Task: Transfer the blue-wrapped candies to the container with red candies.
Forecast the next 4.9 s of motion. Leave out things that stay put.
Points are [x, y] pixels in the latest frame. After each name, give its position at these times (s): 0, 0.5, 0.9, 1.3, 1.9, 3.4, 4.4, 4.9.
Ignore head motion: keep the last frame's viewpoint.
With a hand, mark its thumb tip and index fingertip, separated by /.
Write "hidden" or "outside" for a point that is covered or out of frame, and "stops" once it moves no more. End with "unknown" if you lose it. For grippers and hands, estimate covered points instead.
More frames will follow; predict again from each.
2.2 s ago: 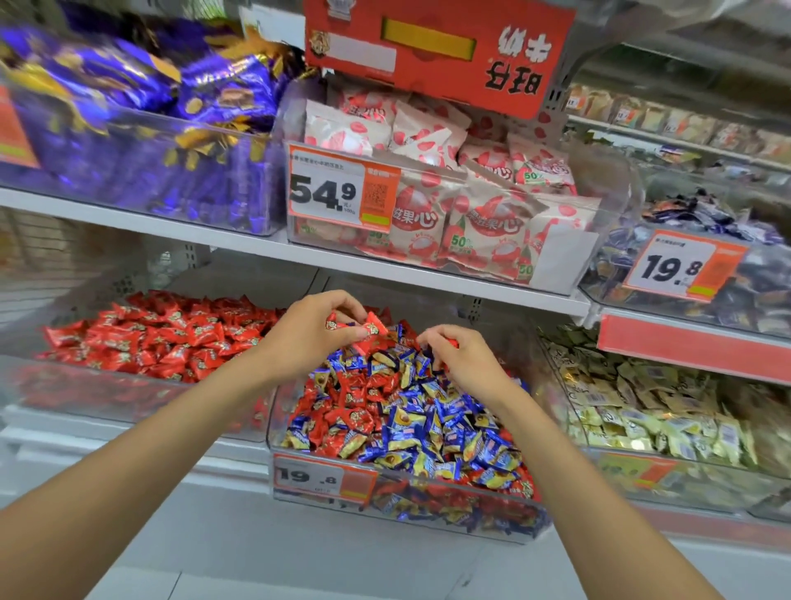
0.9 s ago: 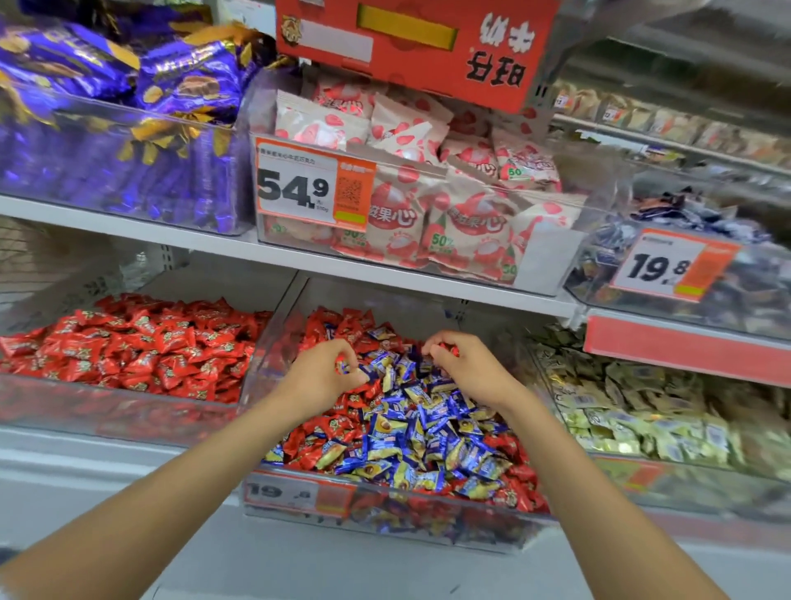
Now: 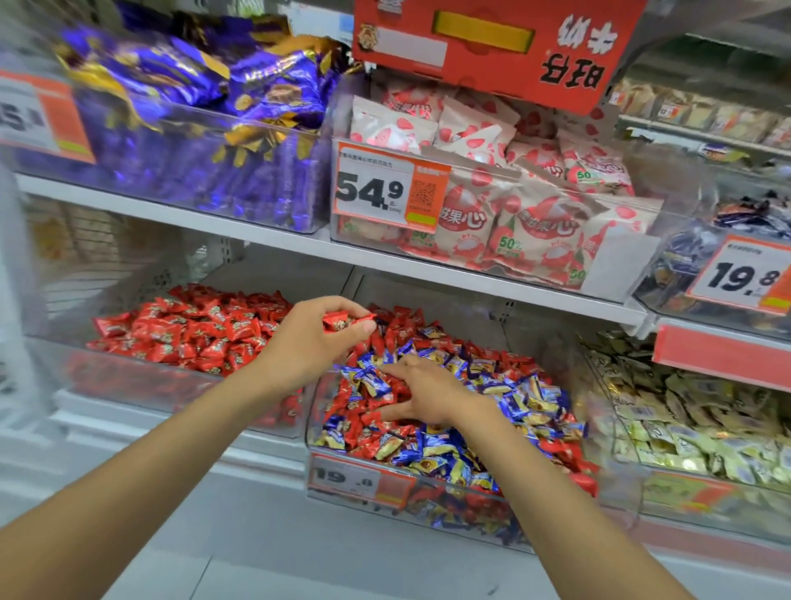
bunch of red-wrapped candies: [342, 322] [385, 336] [413, 387] [426, 360] [330, 334] hidden hidden hidden
bunch of red-wrapped candies: [483, 352] [472, 352] [519, 365] [530, 361] [458, 362] hidden hidden hidden
left hand: [374, 322]/[374, 320] [402, 344]/[402, 335] [414, 403]/[414, 396] [442, 360]/[437, 367] [338, 328]/[338, 335] [201, 290]/[202, 276] [421, 417]/[419, 411] [436, 385]/[436, 376]
right hand: [376, 411]/[382, 365] [450, 361]/[447, 340] [498, 371]/[493, 350] [507, 365]/[501, 350] [434, 370]/[435, 350] [238, 314]/[261, 269] [493, 391]/[484, 388] [513, 436]/[529, 370]

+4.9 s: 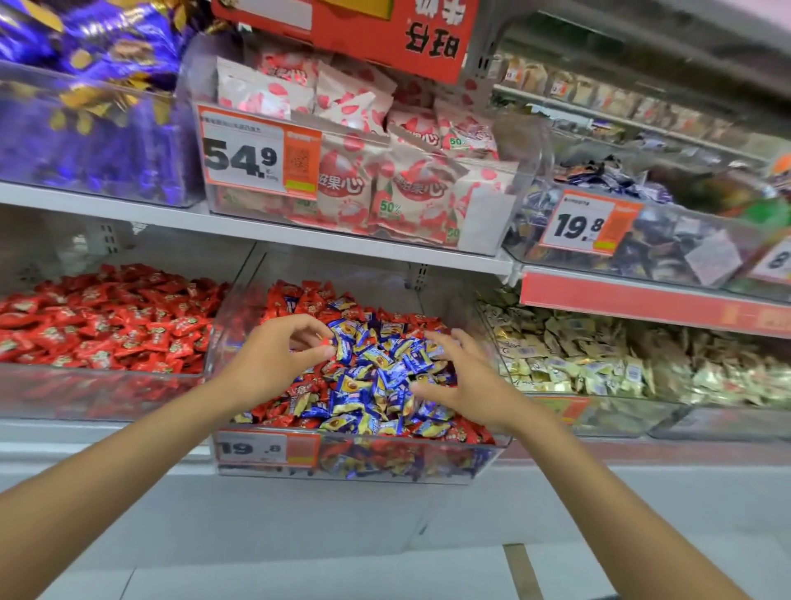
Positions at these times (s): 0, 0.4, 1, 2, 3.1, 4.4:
bunch of red-wrapped candies: [321, 341] [293, 314] [323, 307] [373, 337] [380, 315] hidden
left hand: [335, 351]/[334, 342] [305, 318]/[306, 312] [332, 308]/[335, 303] [371, 313]/[389, 313] [402, 314]/[401, 314] [213, 304]/[218, 281]
right hand: [409, 386]/[424, 328] [334, 371]/[366, 322] [397, 376]/[410, 344] [458, 338]/[454, 328] [450, 333]/[446, 327] [337, 338]/[324, 318]

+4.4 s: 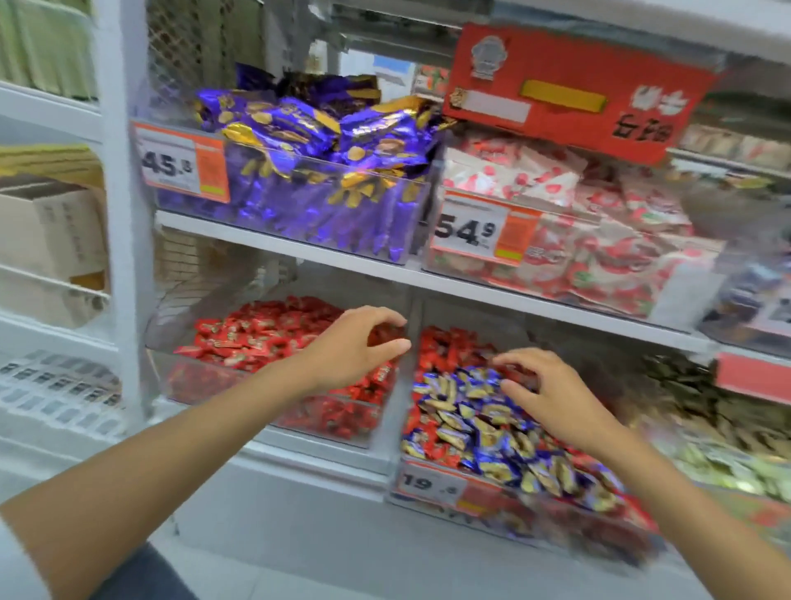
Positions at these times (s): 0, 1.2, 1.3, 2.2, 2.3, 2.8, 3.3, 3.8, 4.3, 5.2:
bunch of red-wrapped candies: hidden hidden hidden hidden hidden [521, 413] [519, 388] [515, 396] [511, 405] [538, 465]
bunch of red-wrapped candies: hidden hidden hidden hidden hidden hidden [593, 413] [594, 428] [594, 442] [622, 437]
left hand: [406, 344]/[405, 323] [546, 397]/[554, 384] [548, 433]/[551, 407] [519, 404]/[518, 385] [525, 399]/[526, 380] [530, 420]/[526, 415] [533, 393]/[537, 399] [515, 435]/[516, 421] [528, 424]/[514, 411] [567, 503]/[569, 504]
right hand: [501, 387]/[488, 366] [605, 434]/[584, 411] [580, 429]/[562, 405] [567, 425]/[552, 405] [576, 414]/[560, 401] [530, 436]/[528, 411] [572, 407]/[564, 411] [567, 463]/[565, 448] [578, 446]/[562, 424] [602, 427]/[579, 419]

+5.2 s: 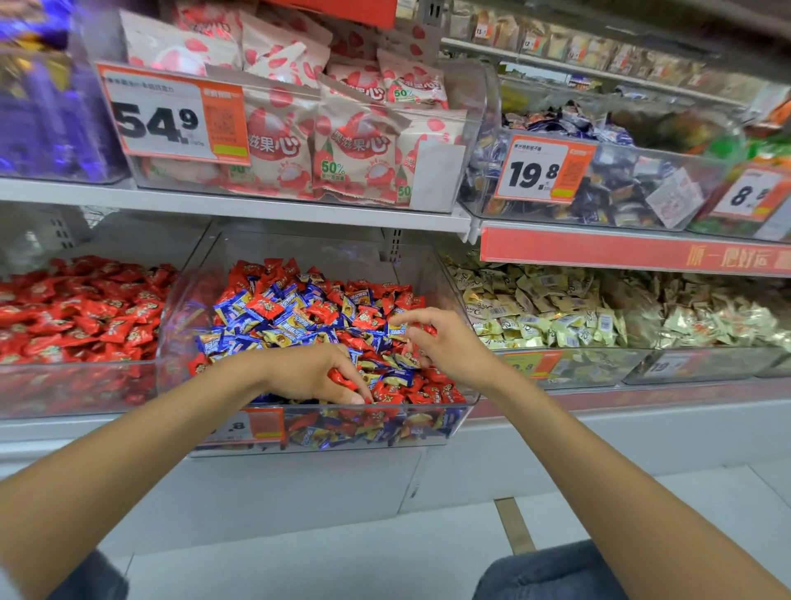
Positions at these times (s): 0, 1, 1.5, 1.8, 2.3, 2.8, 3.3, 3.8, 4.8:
bunch of red-wrapped candies: [341, 377] [331, 326] [333, 307] [339, 336] [313, 303] [303, 303] [153, 269] outside hidden
bunch of red-wrapped candies: [424, 330] [391, 375] [408, 317] [408, 290] [380, 314] [394, 310] [282, 308] hidden hidden
left hand: [367, 405]/[376, 404] [355, 324]/[345, 343] [355, 312]/[358, 318] [356, 345]/[356, 342] [338, 307]/[335, 307] [317, 306]/[314, 311] [171, 277]/[177, 270] outside [322, 324]/[321, 309]
right hand: [405, 326]/[386, 323] [365, 398]/[362, 386] [404, 306]/[390, 312] [380, 287]/[398, 291] [360, 321]/[360, 316] [384, 308]/[386, 308] [266, 307]/[270, 303] [17, 307]/[38, 259] [350, 280]/[346, 267]

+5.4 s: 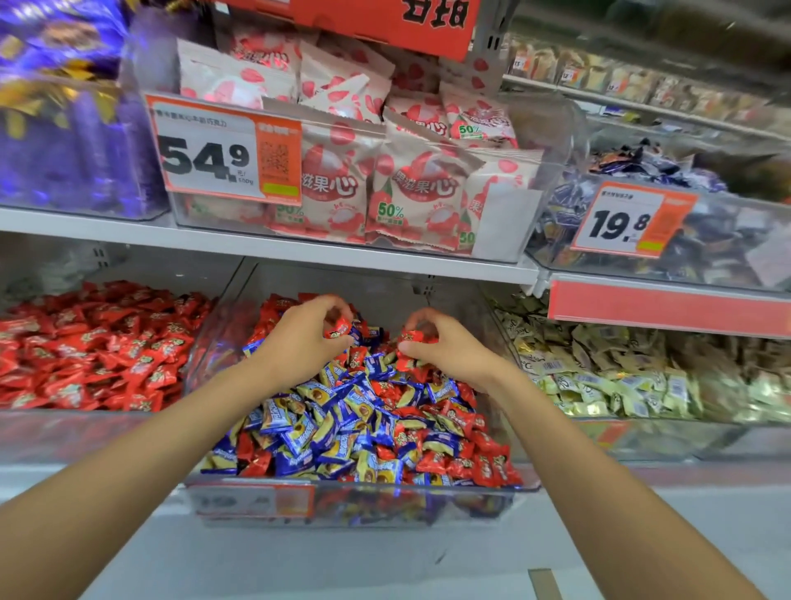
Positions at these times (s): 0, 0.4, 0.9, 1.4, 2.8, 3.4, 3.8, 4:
bunch of red-wrapped candies: [337, 328] [356, 352] [356, 333] [382, 383] hidden hidden hidden hidden
bunch of red-wrapped candies: [415, 336] [436, 350] [433, 374] [419, 345] hidden hidden hidden hidden
bunch of red-wrapped candies: hidden hidden hidden hidden hidden hidden [412, 396] [443, 375]
left hand: [352, 336]/[356, 321] [367, 365]/[378, 338] [383, 337]/[375, 345] [396, 397]/[394, 381] [70, 308]/[61, 274] [387, 387]/[399, 374] [392, 409]/[391, 401] [401, 399]/[406, 394]
right hand: [399, 344]/[406, 335] [429, 352]/[418, 325] [405, 384]/[424, 383] [399, 351]/[411, 336] [131, 312]/[151, 292] [431, 395]/[422, 387] [426, 394]/[433, 410] [452, 378]/[459, 375]

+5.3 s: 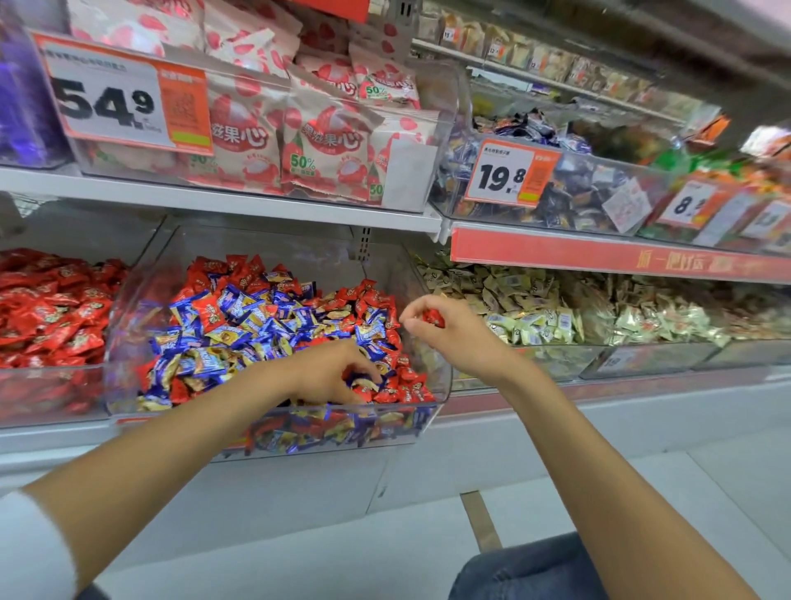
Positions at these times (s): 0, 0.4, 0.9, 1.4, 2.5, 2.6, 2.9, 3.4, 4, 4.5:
bunch of red-wrapped candies: [430, 318] [396, 318] [352, 318] [4, 284] hidden hidden hidden hidden hidden hidden
bunch of red-wrapped candies: hidden [330, 334] [257, 308] outside hidden hidden hidden hidden hidden hidden
bunch of red-wrapped candies: hidden hidden hidden hidden [377, 318] [365, 319] [319, 322] [282, 313] [284, 304] [283, 324]
left hand: [370, 404]/[381, 383] [352, 344]/[349, 348] [284, 309]/[267, 323] outside [382, 332]/[379, 315] [370, 333]/[370, 318] [334, 338]/[323, 322] [296, 325]/[306, 296] [300, 315]/[293, 299] [299, 356]/[309, 329]
right hand: [407, 320]/[401, 326] [374, 398]/[384, 386] [339, 320]/[332, 321] outside [416, 345]/[416, 301] [415, 346]/[416, 301] [406, 346]/[414, 299] [357, 303]/[344, 286] [340, 315]/[336, 314] [334, 309]/[330, 304]

